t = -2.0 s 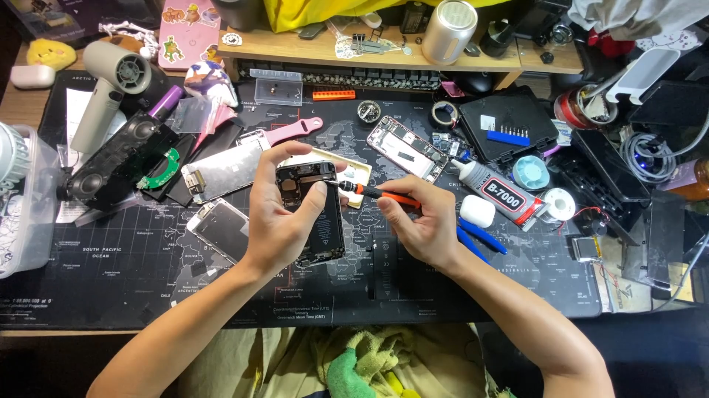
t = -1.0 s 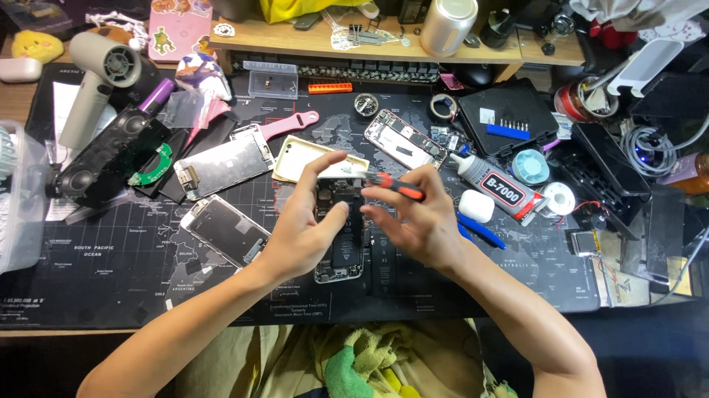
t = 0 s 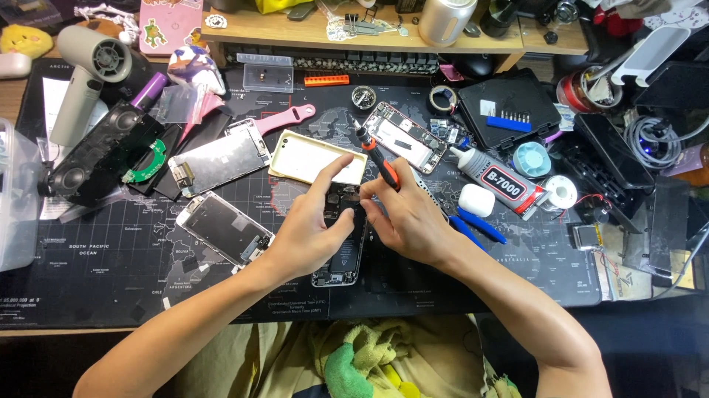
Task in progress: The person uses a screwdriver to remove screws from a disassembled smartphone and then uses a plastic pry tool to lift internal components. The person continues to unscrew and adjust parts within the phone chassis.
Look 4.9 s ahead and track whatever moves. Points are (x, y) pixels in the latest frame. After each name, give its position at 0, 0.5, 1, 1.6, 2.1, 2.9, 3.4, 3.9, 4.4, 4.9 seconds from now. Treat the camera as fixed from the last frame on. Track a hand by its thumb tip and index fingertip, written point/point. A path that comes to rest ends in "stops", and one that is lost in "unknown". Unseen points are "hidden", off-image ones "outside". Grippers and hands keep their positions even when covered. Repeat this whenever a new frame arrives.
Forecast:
opened smartphone chassis with black battery: (339, 234) (336, 232) (337, 233) (337, 231) (338, 232) (328, 225) (321, 218) (315, 213) (311, 203) (308, 200)
orange and black precision screwdriver: (378, 158) (358, 182) (350, 179) (370, 169) (382, 157) (407, 175) (392, 185) (380, 187) (376, 181) (373, 184)
left hand: (346, 217)/(354, 157) (340, 212)/(348, 153) (342, 214)/(350, 155) (346, 213)/(357, 163) (344, 213)/(354, 163) (337, 186)/(344, 164) (326, 177)/(336, 158) (330, 174)/(326, 154) (318, 170)/(310, 145) (315, 169)/(305, 147)
right hand: (365, 200)/(361, 196) (363, 199)/(365, 199) (359, 202)/(374, 205) (365, 200)/(366, 199) (363, 195)/(363, 195) (415, 189)/(397, 159) (403, 190)/(389, 177) (391, 194)/(373, 178) (382, 182)/(370, 170) (378, 181)/(365, 183)

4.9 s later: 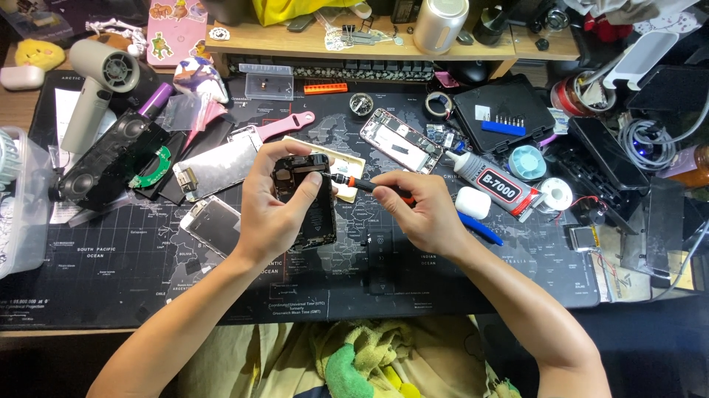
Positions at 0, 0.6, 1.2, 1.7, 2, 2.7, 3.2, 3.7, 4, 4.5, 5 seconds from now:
opened smartphone chassis with black battery: (307, 202) (304, 200) (306, 202) (318, 213) (341, 232) (336, 227) (340, 229) (340, 234) (336, 235) (312, 212) (318, 214)
orange and black precision screwdriver: (370, 187) (366, 185) (363, 188) (398, 163) (380, 181) (392, 156) (391, 150) (384, 151) (387, 151) (378, 192) (372, 184)
left hand: (314, 173)/(304, 152) (302, 172)/(292, 149) (316, 176)/(303, 153) (319, 187)/(325, 150) (338, 209)/(352, 166) (349, 216)/(353, 176) (354, 212)/(360, 196) (356, 198)/(362, 198) (353, 194)/(357, 193) (320, 169)/(323, 167) (325, 173)/(332, 170)
right hand: (375, 185)/(363, 186) (366, 190)/(363, 174) (364, 193)/(358, 186) (398, 181)/(363, 182) (366, 204)/(356, 199) (367, 194)/(368, 196) (369, 188)/(367, 191) (365, 189)/(363, 193) (376, 183)/(361, 173) (381, 192)/(365, 184) (378, 186)/(361, 177)

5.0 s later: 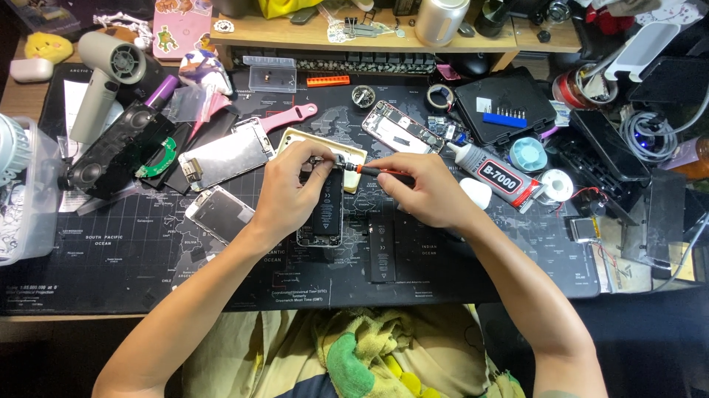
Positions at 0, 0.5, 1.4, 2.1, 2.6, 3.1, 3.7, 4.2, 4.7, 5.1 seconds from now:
opened smartphone chassis with black battery: (321, 201) (323, 196) (328, 188) (323, 193) (314, 183) stops
left hand: (328, 161)/(335, 158) (331, 161)/(336, 161) (340, 165)/(335, 135) (348, 189)/(342, 144) (332, 173)/(327, 126) (330, 173)/(326, 126) (330, 177)/(329, 133) (336, 181)/(337, 137) (332, 177)/(332, 133) (332, 177)/(333, 133)
right hand: (381, 173)/(364, 165) (381, 170)/(373, 179) (383, 159)/(376, 178) (381, 161)/(369, 163) (373, 172)/(372, 159) (373, 166)/(372, 159) (374, 165)/(375, 170) (365, 174)/(370, 161) (376, 158)/(366, 167) (371, 170)/(373, 157)

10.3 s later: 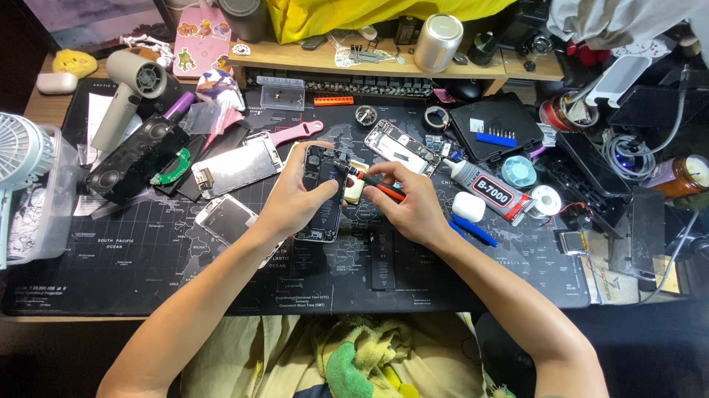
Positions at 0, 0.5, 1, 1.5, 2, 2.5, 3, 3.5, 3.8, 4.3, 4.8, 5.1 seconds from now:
right hand: (367, 190)/(370, 170) (371, 181)/(369, 174) (373, 175)/(365, 179) (367, 185)/(368, 172) (371, 183)/(362, 181) (370, 182)/(366, 189) (370, 177)/(364, 185) (369, 179)/(365, 183) (366, 184)/(368, 179) (367, 178)/(363, 181) stops

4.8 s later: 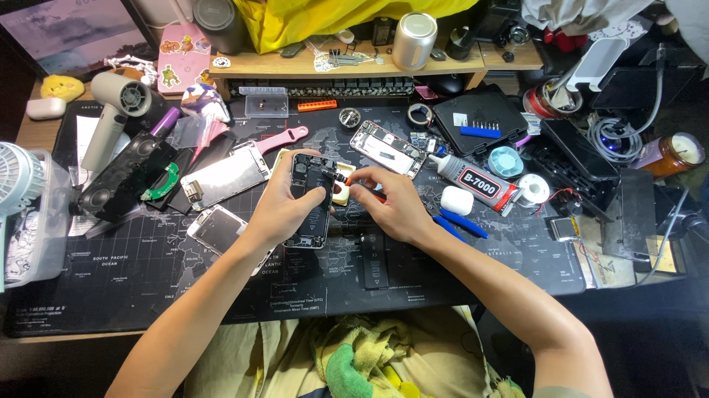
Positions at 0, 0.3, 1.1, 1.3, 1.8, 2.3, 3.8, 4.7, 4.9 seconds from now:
opened smartphone chassis with black battery: (309, 200) (310, 200) (308, 200) (308, 200) (308, 199) (308, 200) (314, 235) stops
left hand: (324, 190)/(322, 152) (325, 191)/(322, 152) (323, 191)/(322, 152) (325, 191)/(323, 151) (325, 190)/(322, 150) (325, 189)/(323, 150) (328, 182)/(332, 172) (316, 179)/(324, 178) (309, 178)/(317, 180)

